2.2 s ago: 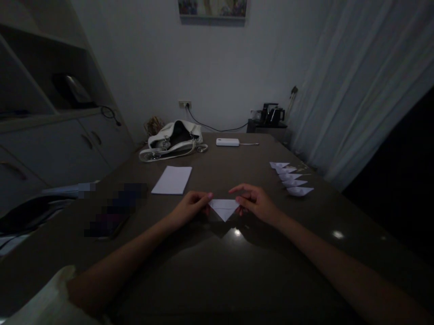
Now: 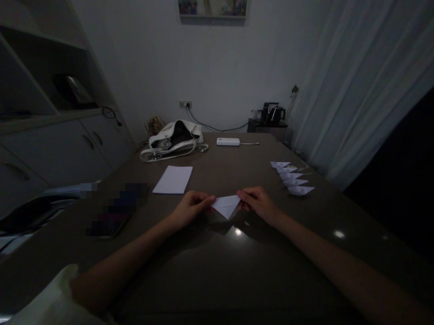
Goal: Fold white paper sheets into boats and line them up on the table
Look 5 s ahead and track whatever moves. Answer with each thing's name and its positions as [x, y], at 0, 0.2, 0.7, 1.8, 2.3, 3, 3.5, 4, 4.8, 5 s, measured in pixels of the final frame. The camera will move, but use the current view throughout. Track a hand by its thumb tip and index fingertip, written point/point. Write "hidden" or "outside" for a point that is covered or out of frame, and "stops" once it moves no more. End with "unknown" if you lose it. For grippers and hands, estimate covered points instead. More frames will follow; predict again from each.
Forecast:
folded white paper: [227, 206] [227, 206] [227, 202] [229, 199] [228, 199] [228, 199] [230, 196] [230, 196] [227, 203] [226, 208]
left hand: [217, 198]/[212, 213] [217, 195]/[213, 214] [207, 184]/[210, 197] [210, 190]/[208, 195] [209, 190]/[207, 194] [209, 189]/[207, 193] [205, 184]/[202, 188] [210, 191]/[205, 196] [213, 194]/[212, 202] [216, 201]/[210, 210]
right hand: [237, 192]/[239, 207] [237, 192]/[240, 207] [240, 188]/[242, 202] [241, 186]/[243, 200] [241, 186]/[243, 201] [241, 187]/[243, 202] [243, 184]/[245, 197] [243, 185]/[245, 198] [238, 190]/[242, 204] [236, 193]/[241, 208]

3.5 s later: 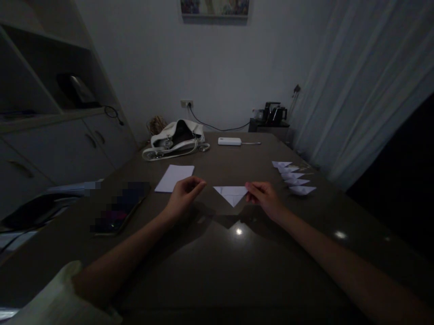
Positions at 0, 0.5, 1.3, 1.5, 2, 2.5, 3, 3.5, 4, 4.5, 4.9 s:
folded white paper: [232, 195] [232, 195] [229, 202] [228, 207] [227, 211] [227, 200] [229, 207] stops
left hand: [207, 183]/[204, 187] [212, 190]/[207, 195] [215, 193]/[213, 201] [218, 200]/[212, 209] [223, 210]/[222, 215] [224, 208]/[229, 201] [228, 216]/[230, 206] [224, 207]/[225, 195] [222, 206]/[230, 198] [222, 210]/[232, 202] [222, 207]/[231, 203]
right hand: [245, 184]/[247, 197] [245, 184]/[246, 197] [240, 189]/[244, 203] [238, 192]/[243, 207] [235, 197]/[238, 207] [226, 209]/[225, 208] [226, 210]/[227, 216] [230, 206]/[229, 205] [229, 208]/[228, 196] [228, 208]/[226, 194] [229, 204]/[231, 198]

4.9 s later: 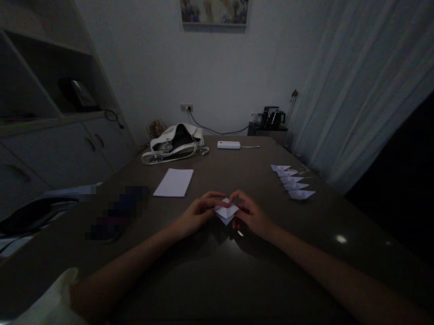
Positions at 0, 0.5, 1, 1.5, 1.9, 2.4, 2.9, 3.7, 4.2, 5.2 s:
folded white paper: [227, 212] [225, 216] [219, 212] [221, 210] [221, 208] [220, 207] [218, 212] [217, 216] [225, 212] [224, 213]
left hand: [221, 212]/[230, 208] [226, 218]/[225, 215] [224, 216]/[223, 196] [226, 219]/[226, 209] [226, 219]/[225, 217] [225, 218]/[226, 212] [227, 218]/[225, 219] [223, 203]/[220, 212] [221, 205]/[220, 205] [222, 207]/[218, 210]
right hand: [228, 209]/[230, 203] [227, 215]/[228, 218] [226, 211]/[229, 213] [227, 210]/[234, 215] [229, 205]/[233, 214] [228, 208]/[232, 216] [227, 212]/[230, 219] [224, 219]/[227, 232] [231, 204]/[233, 212] [231, 206]/[231, 212]

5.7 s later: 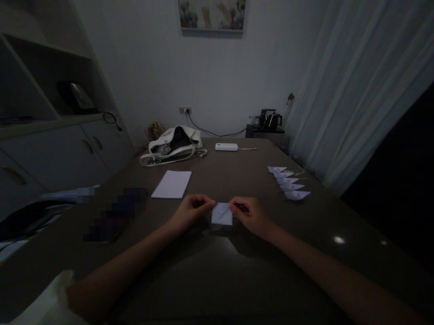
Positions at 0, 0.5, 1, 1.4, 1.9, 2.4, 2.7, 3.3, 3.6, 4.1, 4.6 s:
left hand: [218, 203]/[214, 210] [221, 211]/[221, 217] [222, 214]/[220, 222] [220, 208]/[216, 224] [221, 209]/[216, 222] [222, 214]/[215, 223] [222, 216]/[220, 222] [219, 211]/[220, 214] [218, 207]/[217, 201] [218, 211]/[219, 203] [217, 206]/[212, 207]
right hand: [228, 206]/[229, 213] [226, 206]/[229, 215] [224, 208]/[230, 220] [227, 205]/[230, 217] [226, 206]/[225, 218] [225, 207]/[228, 220] [224, 212]/[230, 224] [227, 208]/[224, 202] [229, 206]/[224, 202] [229, 207]/[226, 203] [228, 206]/[228, 205]

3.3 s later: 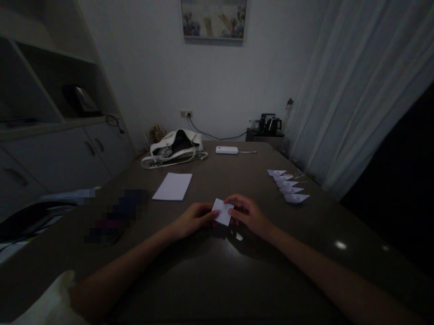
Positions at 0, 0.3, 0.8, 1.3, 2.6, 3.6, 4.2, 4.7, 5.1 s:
folded white paper: [222, 212] [223, 209] [220, 208] [221, 210] [222, 219] stops
left hand: [219, 213]/[220, 216] [218, 209]/[217, 204] [218, 213]/[219, 205] [217, 208]/[212, 209] [222, 215]/[223, 209] [222, 215]/[217, 216] [223, 218]/[220, 217] [223, 217]/[220, 222] [223, 216]/[219, 221]
right hand: [227, 210]/[224, 204] [230, 208]/[225, 204] [229, 209]/[226, 205] [228, 208]/[228, 207] [226, 213]/[231, 210] [226, 208]/[226, 212] [226, 209]/[227, 213] [226, 208]/[230, 217] [224, 212]/[227, 219]

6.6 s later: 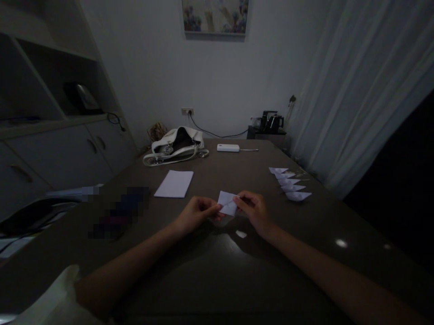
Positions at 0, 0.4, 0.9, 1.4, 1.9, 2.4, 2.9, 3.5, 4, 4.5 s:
left hand: [224, 207]/[222, 215] [223, 208]/[220, 216] [227, 213]/[223, 218] [220, 203]/[219, 199] [222, 211]/[221, 199] [222, 212]/[222, 194] [223, 212]/[224, 196] [222, 211]/[227, 203] [224, 209]/[228, 208] [223, 210]/[223, 217]
right hand: [233, 198]/[235, 205] [233, 199]/[235, 205] [228, 208]/[230, 196] [229, 206]/[226, 201] [229, 206]/[227, 199] [228, 206]/[227, 198] [229, 206]/[227, 198] [230, 205]/[228, 200] stops

